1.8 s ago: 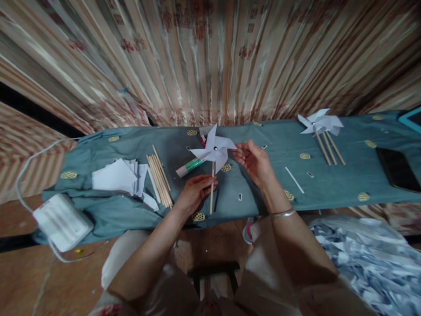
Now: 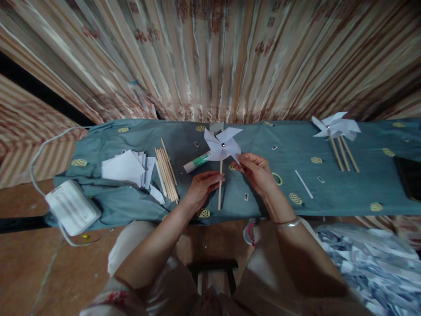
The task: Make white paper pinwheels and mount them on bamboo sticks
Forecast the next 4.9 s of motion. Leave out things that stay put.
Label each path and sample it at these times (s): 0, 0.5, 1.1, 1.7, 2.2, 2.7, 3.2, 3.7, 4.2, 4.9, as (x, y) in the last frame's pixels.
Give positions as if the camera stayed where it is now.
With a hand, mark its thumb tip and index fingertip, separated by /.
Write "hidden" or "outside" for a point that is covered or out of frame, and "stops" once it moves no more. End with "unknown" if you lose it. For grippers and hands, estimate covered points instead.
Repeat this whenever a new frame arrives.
white paper pinwheel on a bamboo stick: (223, 152) (223, 151) (223, 151) (224, 153) (223, 153) (235, 161) (234, 161) (231, 158) stops
left hand: (225, 175)/(222, 175) (225, 174)/(221, 174) (226, 175)/(222, 176) (226, 176)/(223, 177) (225, 177)/(221, 177) (233, 185)/(230, 185) (233, 184)/(229, 184) (231, 182)/(228, 182) stops
right hand: (238, 157)/(238, 160) (233, 159)/(234, 164) (228, 164)/(229, 170) (222, 167)/(225, 173) (261, 147)/(253, 159) (256, 146)/(248, 156) (251, 148)/(246, 158) (245, 153)/(242, 162) (240, 157)/(238, 167) (233, 161)/(232, 172)

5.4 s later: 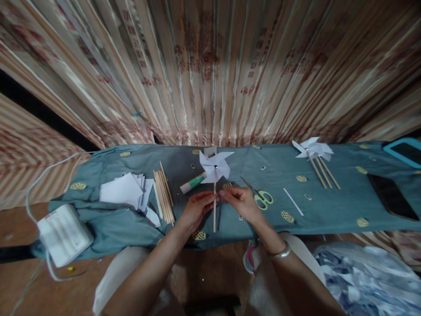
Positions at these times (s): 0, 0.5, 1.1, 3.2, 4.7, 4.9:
white paper pinwheel on a bamboo stick: (215, 173) (203, 168) (253, 162) (304, 152) (302, 157) (302, 157)
right hand: (219, 193)/(221, 202) (206, 209)/(208, 211) (249, 198)/(251, 205) (311, 176)/(323, 176) (215, 196)/(213, 197) (215, 197)/(213, 196)

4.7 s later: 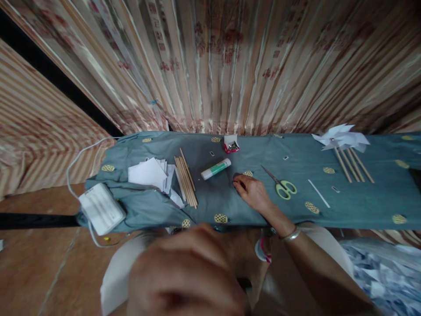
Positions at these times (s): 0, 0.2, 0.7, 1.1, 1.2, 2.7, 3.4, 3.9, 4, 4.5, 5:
white paper square: (147, 172) (147, 172) (147, 172) (144, 172) (144, 172) (243, 197) (248, 197) stops
right hand: (235, 183)/(232, 184) (235, 183)/(232, 183) (235, 184)/(232, 184) (235, 184)/(233, 184) (235, 184)/(233, 184) (242, 182)/(240, 171) (253, 198)/(256, 178) (251, 209)/(251, 184) (253, 207)/(252, 183) (257, 199)/(254, 184) (259, 196)/(255, 184)

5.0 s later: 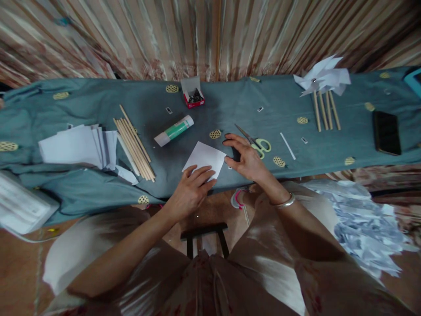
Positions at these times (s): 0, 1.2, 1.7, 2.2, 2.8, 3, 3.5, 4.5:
white paper square: (204, 163) (205, 160) (202, 157) stops
left hand: (207, 187)/(216, 182) (201, 180)/(202, 175) (196, 172)/(198, 161) (208, 191)/(208, 168) (209, 192)/(209, 169) (209, 192)/(209, 168) (209, 191)/(209, 168) (200, 190)/(203, 169)
right hand: (226, 159)/(221, 145) (219, 183)/(211, 166) (212, 160)/(210, 161) (208, 153)/(205, 155) (208, 150)/(207, 153) (208, 150)/(206, 152) (208, 149)/(206, 152) (213, 156)/(215, 141)

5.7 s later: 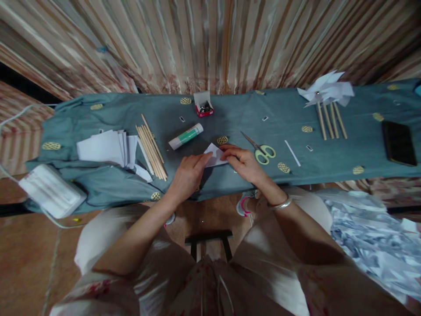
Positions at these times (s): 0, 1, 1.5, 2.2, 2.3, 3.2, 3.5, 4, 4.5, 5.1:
white paper square: (214, 155) (219, 162) (214, 165) (210, 165) stops
left hand: (202, 167)/(211, 154) (210, 172)/(213, 171) (210, 180)/(211, 179) (202, 173)/(202, 177) (203, 173)/(202, 173) (217, 194)/(219, 173) stops
right hand: (227, 157)/(219, 161) (235, 169)/(227, 168) (227, 167)/(225, 169) (217, 161)/(216, 164) (217, 161)/(216, 163) (216, 159)/(216, 163) (216, 159)/(216, 163) (217, 159)/(215, 164) (215, 159)/(213, 161) (217, 162)/(217, 151)

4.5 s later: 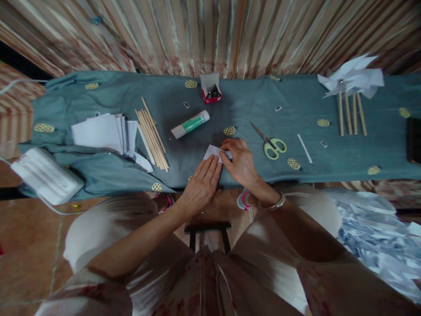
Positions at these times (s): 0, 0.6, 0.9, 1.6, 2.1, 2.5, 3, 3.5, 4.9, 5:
white paper square: (212, 154) (215, 155) (216, 156) (212, 157) (205, 152) (209, 150) (216, 148) (203, 131) (187, 109) (187, 109)
green-handled scissors: (269, 142) (269, 142) (269, 142) (269, 142) (269, 142) (269, 142) (269, 142) (265, 143) (232, 143) (232, 146)
left hand: (218, 185)/(222, 164) (217, 186)/(222, 165) (203, 188)/(213, 170) (196, 192)/(201, 177) (192, 157)/(193, 149) (216, 152)/(212, 159) (218, 151)/(214, 150) (205, 135)/(201, 131) (187, 111)/(184, 112) (188, 111)/(184, 112)
right hand: (221, 151)/(218, 152) (222, 154)/(223, 142) (234, 154)/(231, 142) (226, 154)/(221, 147) (223, 152)/(218, 150) (226, 148)/(222, 146) (247, 141)/(237, 137) (273, 144)/(273, 143) (234, 149)/(222, 145) (234, 154)/(221, 149)

